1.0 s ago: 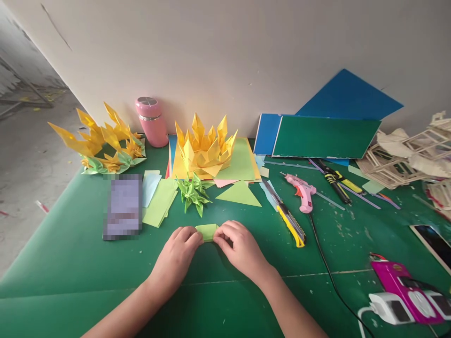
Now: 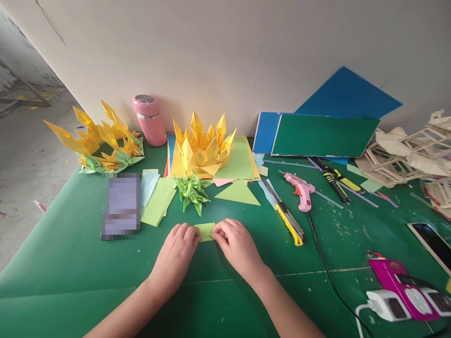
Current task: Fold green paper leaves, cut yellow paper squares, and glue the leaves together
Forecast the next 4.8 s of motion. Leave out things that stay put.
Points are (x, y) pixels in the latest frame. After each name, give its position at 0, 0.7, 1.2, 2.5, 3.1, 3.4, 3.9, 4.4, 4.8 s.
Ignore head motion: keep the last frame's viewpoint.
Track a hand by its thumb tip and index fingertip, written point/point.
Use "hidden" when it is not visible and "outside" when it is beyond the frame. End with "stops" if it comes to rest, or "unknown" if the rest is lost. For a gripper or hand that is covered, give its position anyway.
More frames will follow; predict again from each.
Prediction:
left hand: (200, 234)/(198, 242) (194, 235)/(202, 237) (193, 239)/(203, 242) (201, 233)/(201, 233) (197, 236)/(202, 237) (197, 237)/(202, 236) (198, 237)/(200, 238) (191, 241)/(202, 235) (194, 242)/(206, 239)
right hand: (216, 232)/(216, 239) (223, 233)/(215, 236) (224, 231)/(212, 223) (214, 230)/(208, 231) (212, 233)/(208, 234) (212, 233)/(209, 236) (210, 235)/(208, 238) (212, 236)/(207, 236) (216, 235)/(204, 233)

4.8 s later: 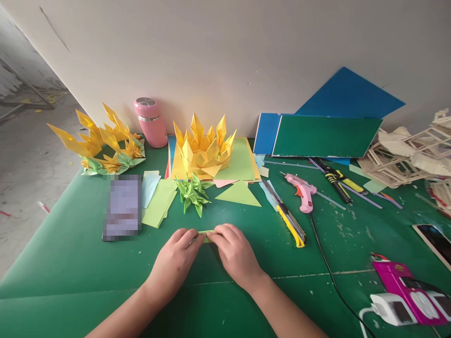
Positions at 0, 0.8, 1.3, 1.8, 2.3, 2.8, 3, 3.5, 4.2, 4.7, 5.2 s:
folded light green paper strip: (206, 236) (209, 236) (210, 237) (211, 236) (210, 237) (210, 230) (212, 219) (216, 222) (215, 225) stops
left hand: (194, 243)/(207, 240) (201, 239)/(213, 236) (197, 241)/(208, 239) (196, 241)/(207, 240) (201, 245)/(207, 241) (204, 230)/(211, 231) (212, 220)/(214, 225) (215, 221)/(216, 229) (214, 220)/(207, 233) (216, 222)/(209, 232) (217, 222)/(210, 231)
right hand: (216, 236)/(205, 234) (215, 234)/(210, 236) (215, 236)/(208, 232) (228, 229)/(219, 226) (228, 231)/(218, 231) (215, 226)/(209, 233) (221, 210)/(216, 209) (219, 222)/(216, 212) (215, 224)/(215, 218) (214, 224)/(215, 222) (215, 226)/(214, 225)

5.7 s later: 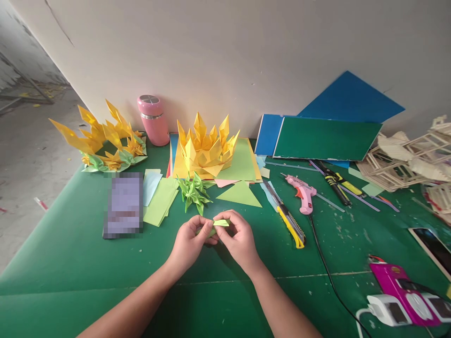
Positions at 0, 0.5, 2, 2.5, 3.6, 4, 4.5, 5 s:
folded light green paper strip: (216, 225) (214, 220) (212, 222) (212, 222) (209, 221) (210, 223) (206, 226) (207, 227)
left hand: (218, 221)/(212, 229) (217, 219)/(212, 223) (216, 222)/(215, 217) (217, 222)/(216, 217) (216, 219)/(213, 217) (217, 221)/(213, 216) (213, 224)/(212, 223) (214, 226)/(211, 224)
right hand: (217, 224)/(214, 223) (219, 221)/(223, 213) (216, 227)/(218, 234) (225, 224)/(219, 226) (218, 239)/(215, 231) (215, 226)/(217, 225) (215, 226)/(212, 229) (215, 226)/(213, 230)

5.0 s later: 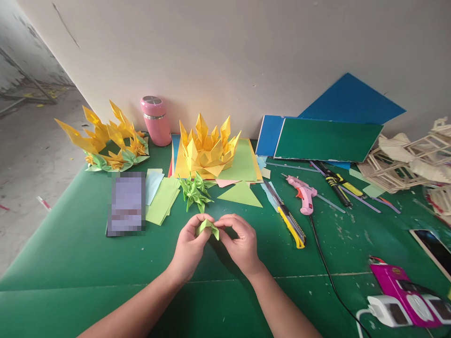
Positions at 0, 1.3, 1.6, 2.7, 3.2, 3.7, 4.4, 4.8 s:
left hand: (216, 224)/(213, 223) (216, 226)/(212, 221) (219, 227)/(215, 223) (220, 226)/(211, 223) (220, 226)/(212, 217) (217, 222)/(203, 208) (219, 224)/(205, 212) (215, 220)/(201, 211)
right hand: (216, 225)/(214, 229) (217, 226)/(216, 228) (220, 224)/(223, 232) (219, 222)/(224, 231) (222, 226)/(216, 225) (224, 223)/(219, 230) (219, 224)/(234, 224) (212, 226)/(217, 228)

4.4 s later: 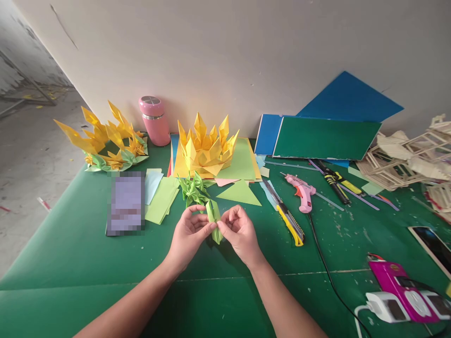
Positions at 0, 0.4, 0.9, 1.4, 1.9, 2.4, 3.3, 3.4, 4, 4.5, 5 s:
left hand: (218, 223)/(204, 211) (213, 219)/(200, 210) (214, 221)/(195, 217) (212, 218)/(195, 211) (217, 225)/(203, 217) (217, 220)/(214, 219) (217, 220)/(212, 227) (217, 221)/(214, 228) (214, 216)/(207, 222) (214, 216)/(209, 220) (216, 221)/(216, 218)
right hand: (217, 222)/(232, 222) (211, 224)/(215, 226) (207, 226)/(208, 230) (209, 228)/(212, 233) (215, 223)/(218, 205) (218, 220)/(223, 218) (214, 222)/(215, 221) (215, 221)/(216, 221) (218, 223)/(219, 226) (219, 225)/(214, 230) (220, 227)/(212, 232)

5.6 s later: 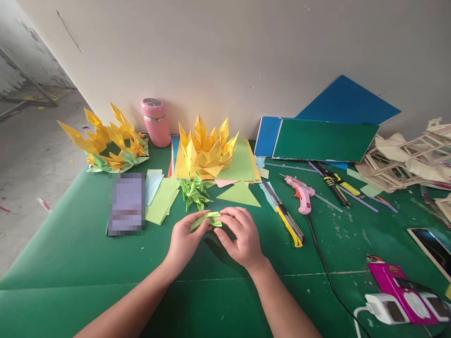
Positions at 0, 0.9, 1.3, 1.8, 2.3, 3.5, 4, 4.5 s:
right hand: (218, 228)/(212, 220) (216, 226)/(213, 218) (216, 222)/(211, 220) (214, 225)/(209, 224) (216, 223)/(210, 221) (220, 225)/(219, 231) (220, 228)/(214, 232) (218, 224)/(214, 224)

